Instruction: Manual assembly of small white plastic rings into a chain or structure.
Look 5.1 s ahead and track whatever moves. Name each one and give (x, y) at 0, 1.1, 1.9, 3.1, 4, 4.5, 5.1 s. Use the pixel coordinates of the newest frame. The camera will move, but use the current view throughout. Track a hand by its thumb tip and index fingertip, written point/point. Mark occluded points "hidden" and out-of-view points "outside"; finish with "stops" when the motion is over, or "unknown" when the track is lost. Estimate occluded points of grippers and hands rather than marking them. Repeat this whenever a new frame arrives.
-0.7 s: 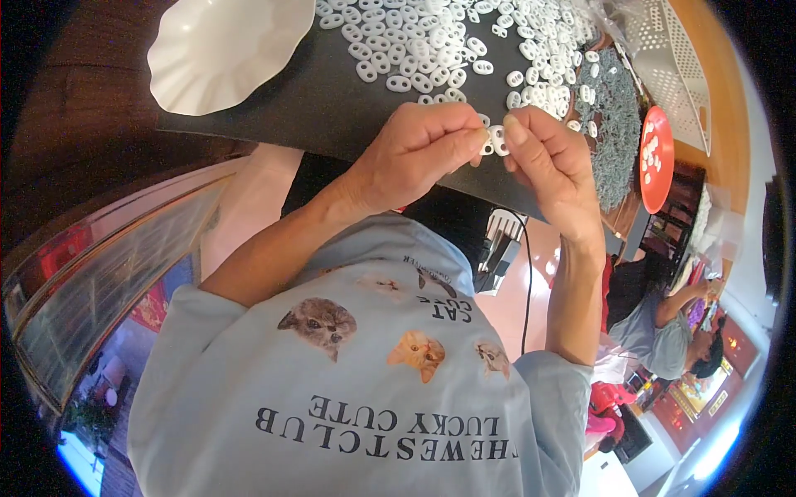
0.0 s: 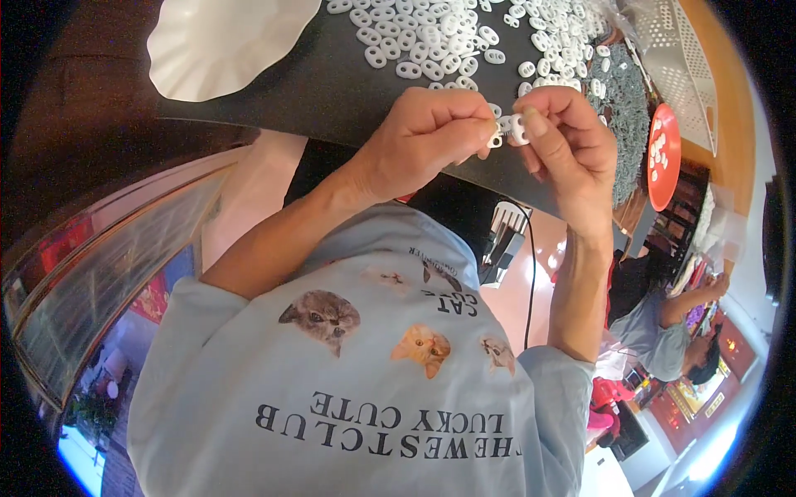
white oval two-hole plastic shell: (519, 129) (518, 138) (520, 137) (509, 121) (515, 136) (513, 133) (501, 142)
left hand: (488, 132)/(482, 154) (482, 133)/(479, 152) (480, 137)/(476, 156) (495, 121)/(485, 149) (509, 122)/(500, 142) (507, 121)/(502, 138) (493, 126)/(488, 148)
right hand: (527, 119)/(517, 108) (529, 130)/(517, 139) (524, 130)/(518, 141) (497, 131)/(506, 117) (504, 153)/(517, 121) (505, 145)/(515, 120) (483, 146)/(504, 133)

